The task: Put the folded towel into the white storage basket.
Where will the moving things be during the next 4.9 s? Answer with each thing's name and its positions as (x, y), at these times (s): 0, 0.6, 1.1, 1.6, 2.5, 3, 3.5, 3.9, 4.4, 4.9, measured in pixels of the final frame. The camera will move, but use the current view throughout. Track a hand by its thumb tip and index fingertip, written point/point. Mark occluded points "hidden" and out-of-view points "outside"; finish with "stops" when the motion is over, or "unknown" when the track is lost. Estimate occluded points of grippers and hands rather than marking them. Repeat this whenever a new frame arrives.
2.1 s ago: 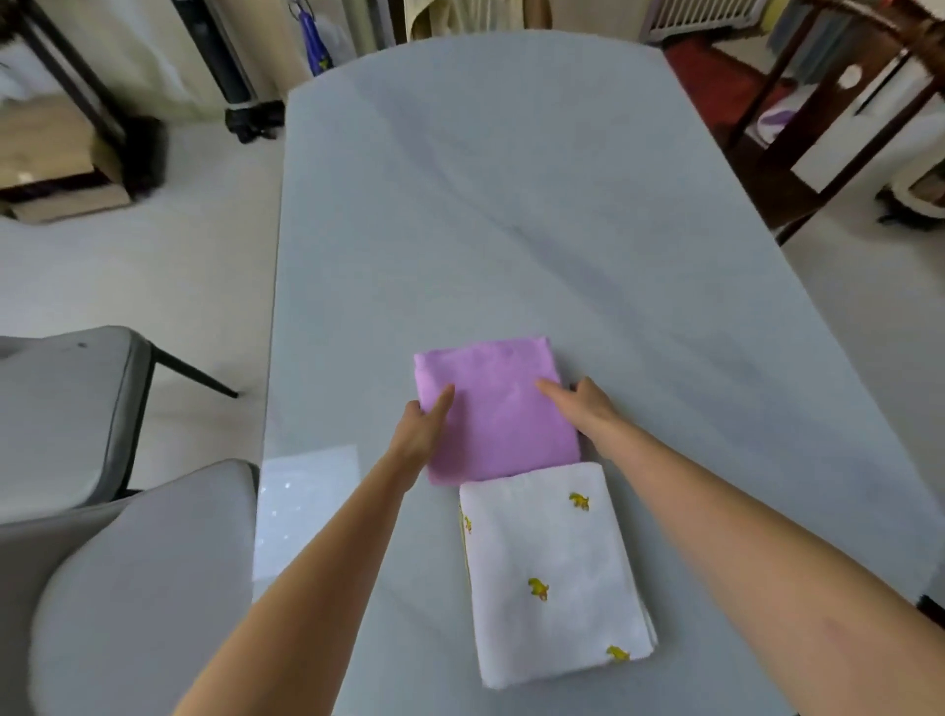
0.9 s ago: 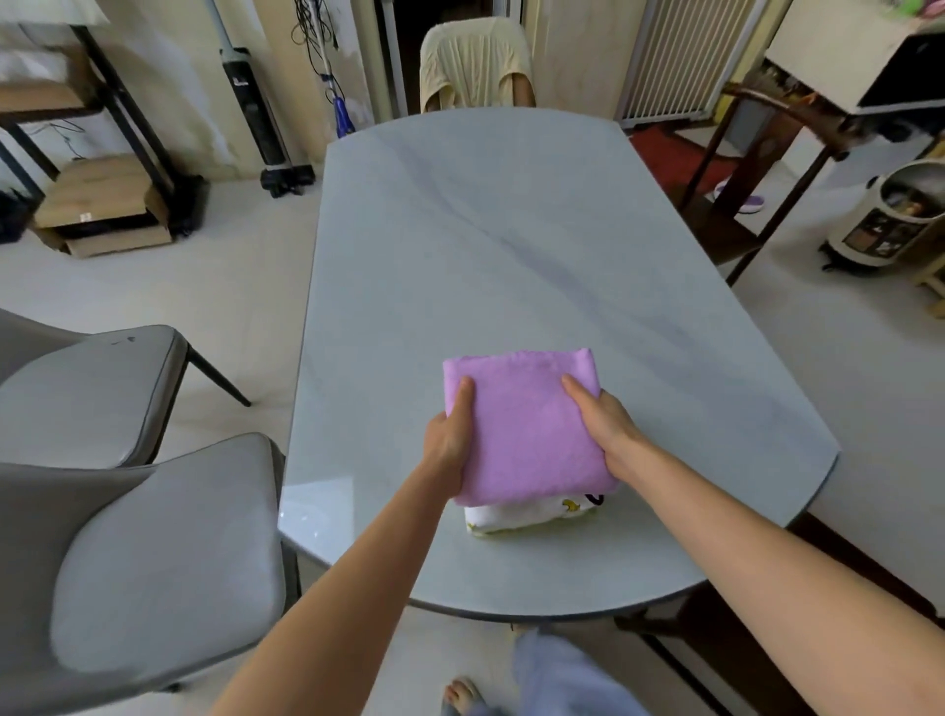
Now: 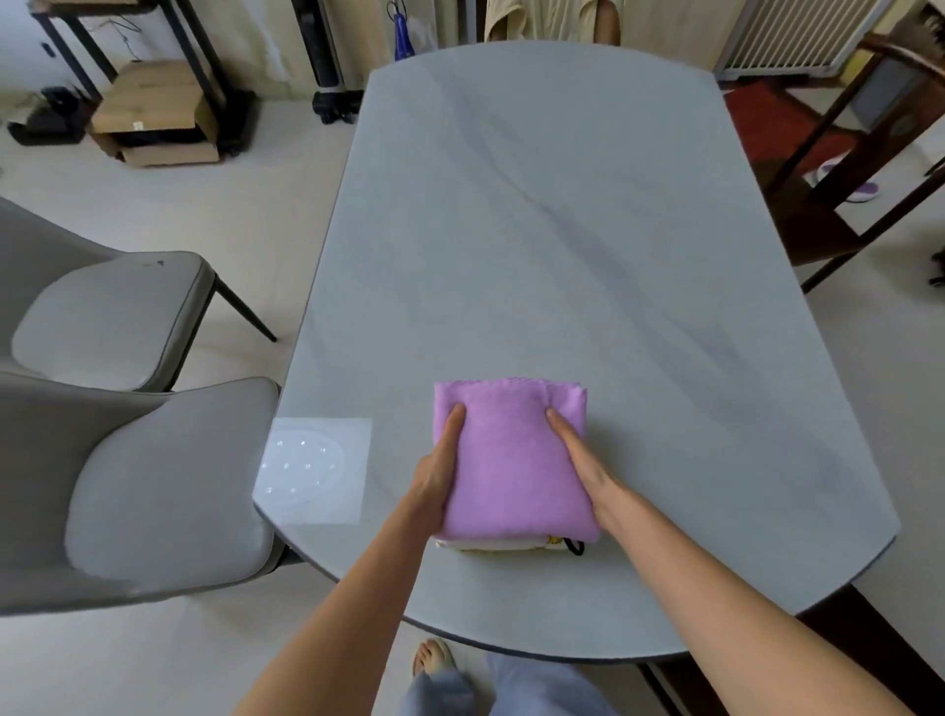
folded purple towel: (512, 461) (173, 445) outside hidden hidden hidden hidden hidden hidden hidden
folded white patterned and green towel stack: (505, 545) (279, 512) outside outside hidden hidden hidden hidden hidden hidden
left hand: (462, 402)/(472, 445) outside/(105, 462) unknown
right hand: (546, 411)/(521, 438) (127, 375)/(170, 416) outside unknown

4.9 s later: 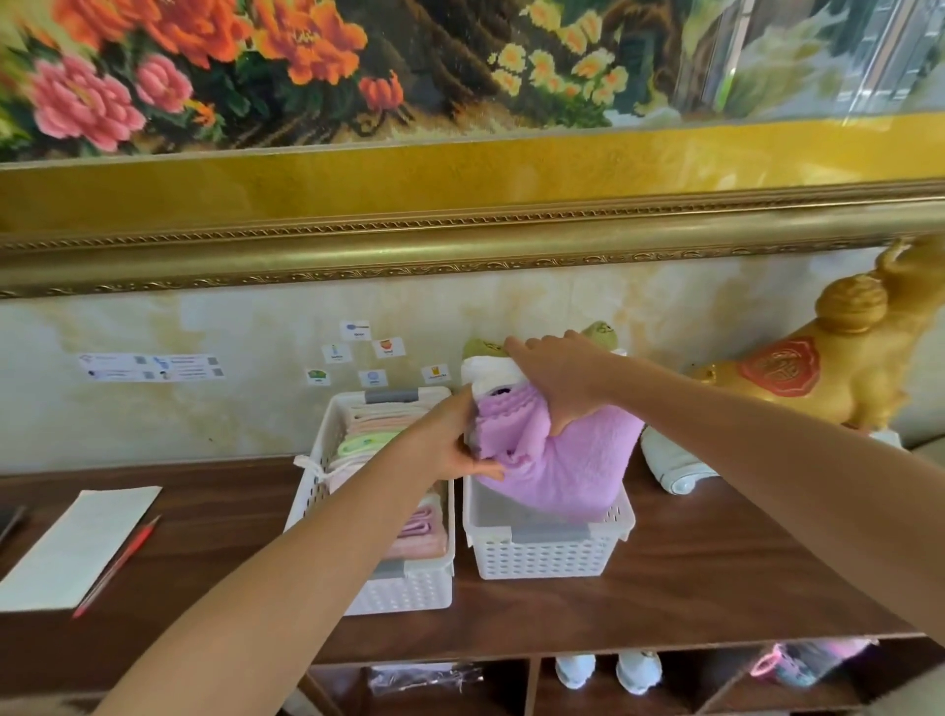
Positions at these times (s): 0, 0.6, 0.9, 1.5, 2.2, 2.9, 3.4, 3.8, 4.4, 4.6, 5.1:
folded purple towel: (558, 450) (553, 484) (555, 492) (545, 494) (551, 493) (556, 500) (556, 500) (556, 500) (556, 500) (556, 500) (539, 489)
folded white patterned and green towel stack: (502, 371) (504, 414) (510, 425) (579, 407) (544, 444) (552, 452) (550, 466) (535, 463) (528, 453) (531, 441) (537, 443)
left hand: (507, 419)/(508, 412) (480, 359)/(492, 367) (504, 367)/(506, 400) (555, 468)/(532, 413) (494, 509)/(517, 428) (486, 358)/(493, 363) (470, 367)/(480, 374) (458, 374)/(473, 375) (500, 367)/(479, 372) (521, 384)/(498, 394) (513, 506)/(525, 412)
right hand: (538, 434)/(509, 352) (537, 473)/(493, 367) (539, 479)/(498, 373) (536, 486)/(522, 417) (588, 505)/(555, 420) (528, 403)/(537, 410) (507, 415)/(522, 414) (483, 416)/(495, 435) (517, 408)/(533, 410) (512, 406)/(527, 402) (567, 505)/(545, 417)

